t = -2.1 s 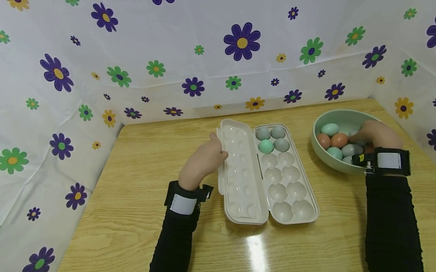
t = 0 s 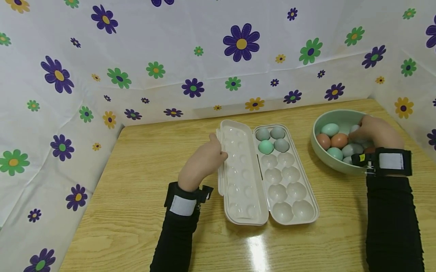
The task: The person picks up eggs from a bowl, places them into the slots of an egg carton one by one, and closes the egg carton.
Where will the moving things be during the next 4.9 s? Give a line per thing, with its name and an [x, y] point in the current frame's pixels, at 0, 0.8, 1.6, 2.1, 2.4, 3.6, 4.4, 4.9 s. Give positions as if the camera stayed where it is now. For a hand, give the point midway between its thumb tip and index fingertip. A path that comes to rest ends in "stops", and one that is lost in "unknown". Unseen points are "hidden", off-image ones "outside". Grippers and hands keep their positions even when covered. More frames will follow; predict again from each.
gray egg: [356, 131] [355, 126] [349, 121] [346, 119] [345, 118] [336, 117] [326, 118] [317, 119]
right hand: [337, 135] [338, 130] [332, 124] [329, 122] [328, 121] [320, 119] [309, 119] [302, 120]

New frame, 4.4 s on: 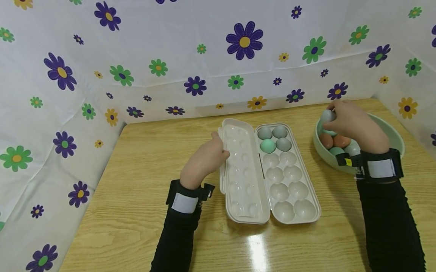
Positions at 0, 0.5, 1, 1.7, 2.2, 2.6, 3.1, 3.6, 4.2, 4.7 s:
gray egg: [329, 117] [320, 118] [311, 121] [297, 128] [288, 134] [280, 137] [273, 146] [269, 157] stops
right hand: [312, 118] [305, 119] [296, 123] [282, 130] [275, 135] [269, 138] [262, 146] [259, 152] [259, 154] [261, 155]

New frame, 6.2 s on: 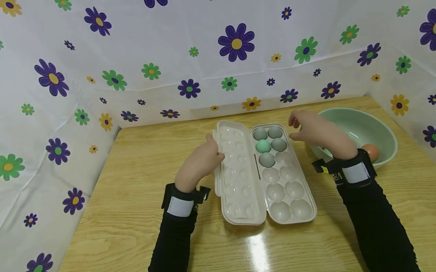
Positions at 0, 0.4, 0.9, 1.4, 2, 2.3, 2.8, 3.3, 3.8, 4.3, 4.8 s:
right hand: [278, 133] [288, 126] [301, 120] [311, 118] [317, 122] [316, 125] [312, 128] [309, 130] [308, 132] [309, 137] [310, 132]

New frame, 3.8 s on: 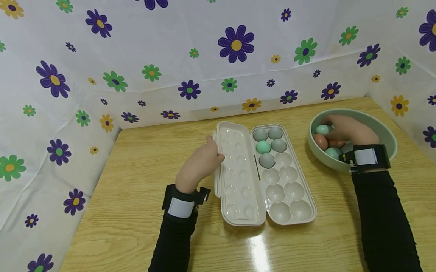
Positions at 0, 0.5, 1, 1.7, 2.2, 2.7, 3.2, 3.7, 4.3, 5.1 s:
mint green egg: [323, 130] [322, 132] [327, 127] [331, 125] [332, 123] [329, 122] [321, 123] [308, 128] [289, 140] [282, 156]
right hand: [307, 133] [309, 137] [310, 133] [311, 127] [312, 124] [309, 123] [302, 123] [290, 129] [274, 142] [268, 156]

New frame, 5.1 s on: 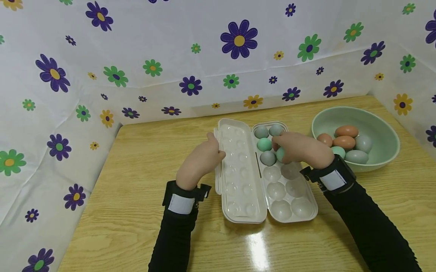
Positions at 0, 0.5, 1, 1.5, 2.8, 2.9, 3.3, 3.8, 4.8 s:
right hand: [269, 153] [269, 154] [268, 154] [269, 154] [314, 119] [316, 119] [327, 117] [324, 126] [329, 130]

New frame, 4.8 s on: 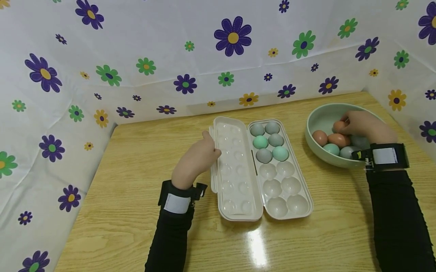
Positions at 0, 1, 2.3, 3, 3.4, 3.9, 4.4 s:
brown egg: [341, 127] [342, 117] [328, 116] [296, 135] [275, 152] [266, 165] [266, 169]
right hand: [324, 128] [324, 118] [308, 119] [280, 137] [262, 153] [253, 164] [253, 166]

